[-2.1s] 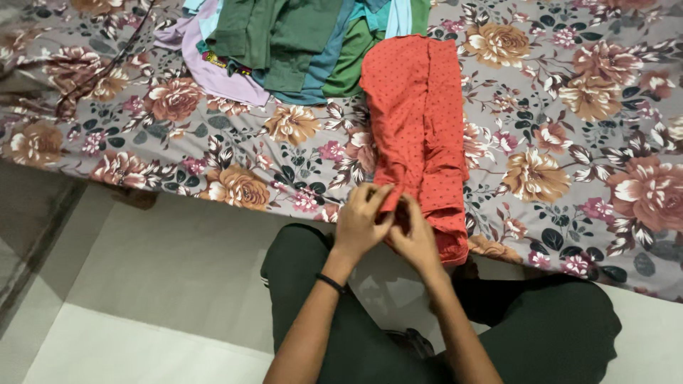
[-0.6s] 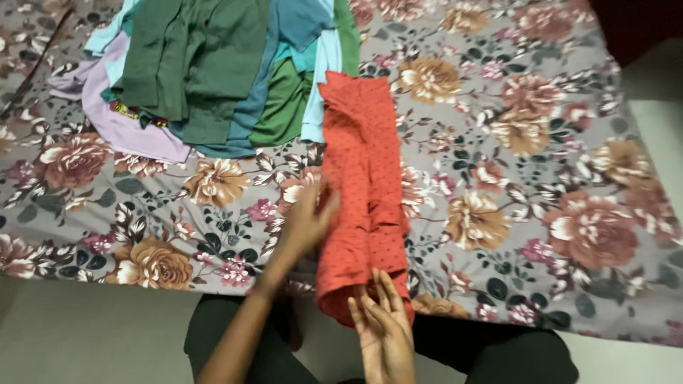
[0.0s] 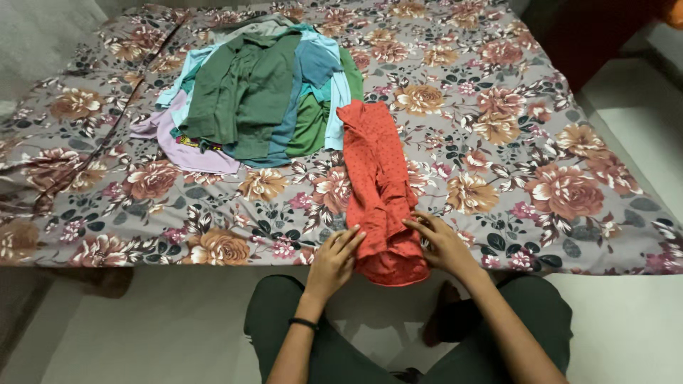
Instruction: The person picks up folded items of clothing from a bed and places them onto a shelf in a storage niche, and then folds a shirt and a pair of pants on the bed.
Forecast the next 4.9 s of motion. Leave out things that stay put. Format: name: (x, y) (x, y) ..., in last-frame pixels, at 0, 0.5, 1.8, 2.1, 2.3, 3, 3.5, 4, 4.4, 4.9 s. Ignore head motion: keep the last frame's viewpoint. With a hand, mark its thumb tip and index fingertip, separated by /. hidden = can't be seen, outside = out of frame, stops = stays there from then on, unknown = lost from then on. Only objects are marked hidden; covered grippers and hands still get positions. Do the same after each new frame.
red dotted shirt: (380, 192) (389, 220) (382, 190) (383, 193) (385, 211) (387, 210) (385, 208) (405, 241) (383, 244) (377, 253)
left hand: (350, 258)/(362, 233) (343, 255)/(344, 246) (357, 236)/(337, 188) (348, 243)/(352, 219) (341, 257)/(348, 245) (353, 189)/(344, 191) (361, 212)/(328, 195) (370, 241)/(381, 235) (348, 255)/(359, 251) (353, 254)/(360, 249)
right hand: (422, 242)/(406, 222) (443, 263)/(436, 254) (410, 224)/(417, 188) (437, 236)/(423, 214) (441, 250)/(433, 236) (419, 189)/(427, 198) (417, 195)/(432, 187) (438, 251)/(429, 237) (415, 239)/(417, 223) (402, 250)/(398, 252)

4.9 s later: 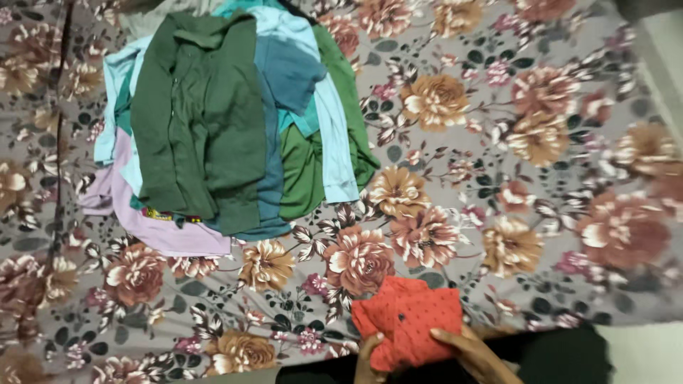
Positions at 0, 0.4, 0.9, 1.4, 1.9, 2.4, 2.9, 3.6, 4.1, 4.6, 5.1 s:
red dotted shirt: (409, 322) (483, 314) outside outside outside outside outside outside outside outside outside
left hand: (385, 336)/(387, 308) (439, 321)/(420, 283) outside outside outside outside outside outside outside outside outside
right hand: (439, 328)/(429, 309) (549, 337)/(532, 307) outside unknown

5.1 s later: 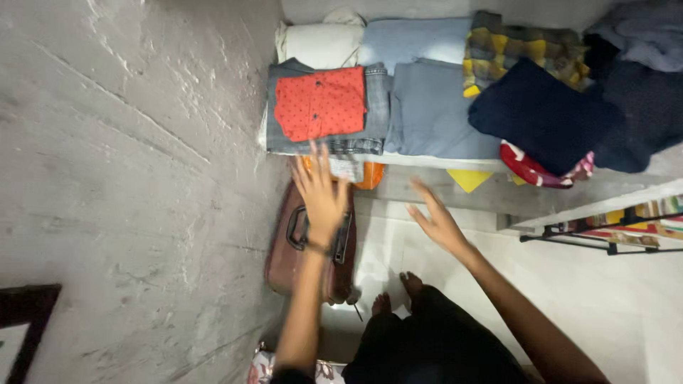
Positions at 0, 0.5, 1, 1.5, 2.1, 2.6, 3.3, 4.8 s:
left hand: (347, 179)/(324, 152) (453, 287)/(455, 255) (570, 282)/(578, 243) outside outside outside outside outside
right hand: (409, 211)/(413, 187) (511, 286)/(527, 271) (636, 301)/outside outside outside outside outside outside

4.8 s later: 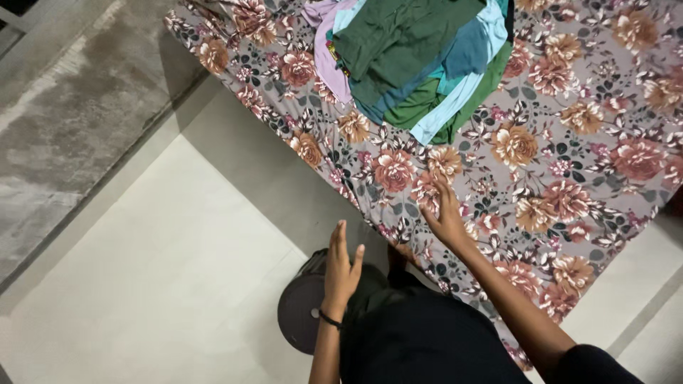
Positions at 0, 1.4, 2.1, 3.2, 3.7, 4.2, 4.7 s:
dark green button-up shirt: (400, 41) (400, 41) (412, 47) (377, 44) (371, 96) (406, 160) (597, 85)
left hand: (361, 250)/(342, 226) (373, 50)/(379, 38) outside outside outside (354, 58)/(368, 50) outside
right hand: (420, 212)/(436, 184) (402, 95)/(426, 87) (462, 7)/outside (427, 25)/(430, 3) (446, 80)/(453, 60) (485, 190)/(494, 163) outside

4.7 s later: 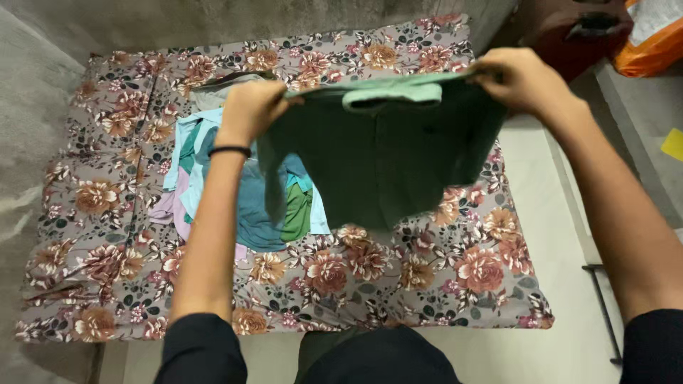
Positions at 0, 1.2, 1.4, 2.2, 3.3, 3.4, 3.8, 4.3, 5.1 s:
dark green button-up shirt: (382, 149) (368, 163) (367, 162) (375, 182) (371, 225) (371, 225) (374, 226) (374, 241) (376, 259)
left hand: (296, 104)/(276, 101) (304, 227)/(309, 212) (307, 221)/(309, 212) (305, 255)/(308, 244) (319, 344)/(316, 321) (323, 335)/(320, 313) (332, 270)/(325, 250) (289, 265)/(287, 262) (317, 312)/(310, 299)
right hand: (478, 85)/(468, 72) (431, 220)/(431, 208) (438, 218)/(440, 211) (472, 257)/(468, 243) (400, 350)/(402, 344) (395, 347)/(396, 340) (386, 301)/(387, 291) (396, 287)/(398, 274) (436, 313)/(435, 306)

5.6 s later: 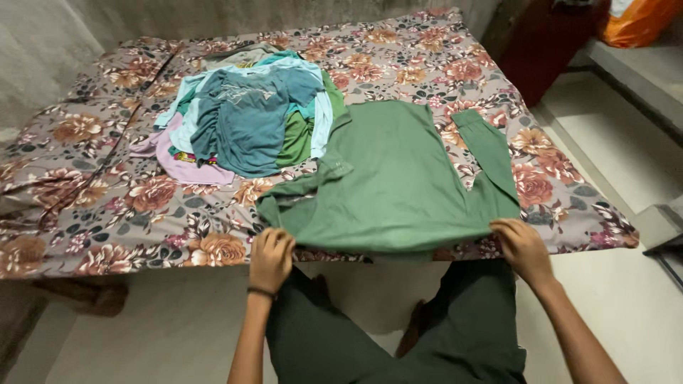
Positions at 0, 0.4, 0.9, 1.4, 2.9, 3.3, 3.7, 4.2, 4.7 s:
dark green button-up shirt: (390, 181) (388, 186) (394, 195) (390, 191) (400, 188) (393, 188) (380, 187) (376, 181) (386, 185)
left hand: (293, 244)/(289, 239) (319, 246)/(318, 239) (360, 159)/(355, 144) (337, 153)/(330, 138) (221, 220)/(226, 218) (223, 220)/(229, 220) (221, 213)/(228, 217) (261, 223)/(220, 222) (220, 248)/(224, 241)
right hand: (498, 240)/(494, 230) (474, 238)/(466, 229) (380, 171)/(380, 166) (384, 168)/(382, 165) (379, 170)/(377, 166) (276, 204)/(288, 193) (237, 146)/(237, 150) (194, 145)/(191, 149) (235, 161)/(232, 159)

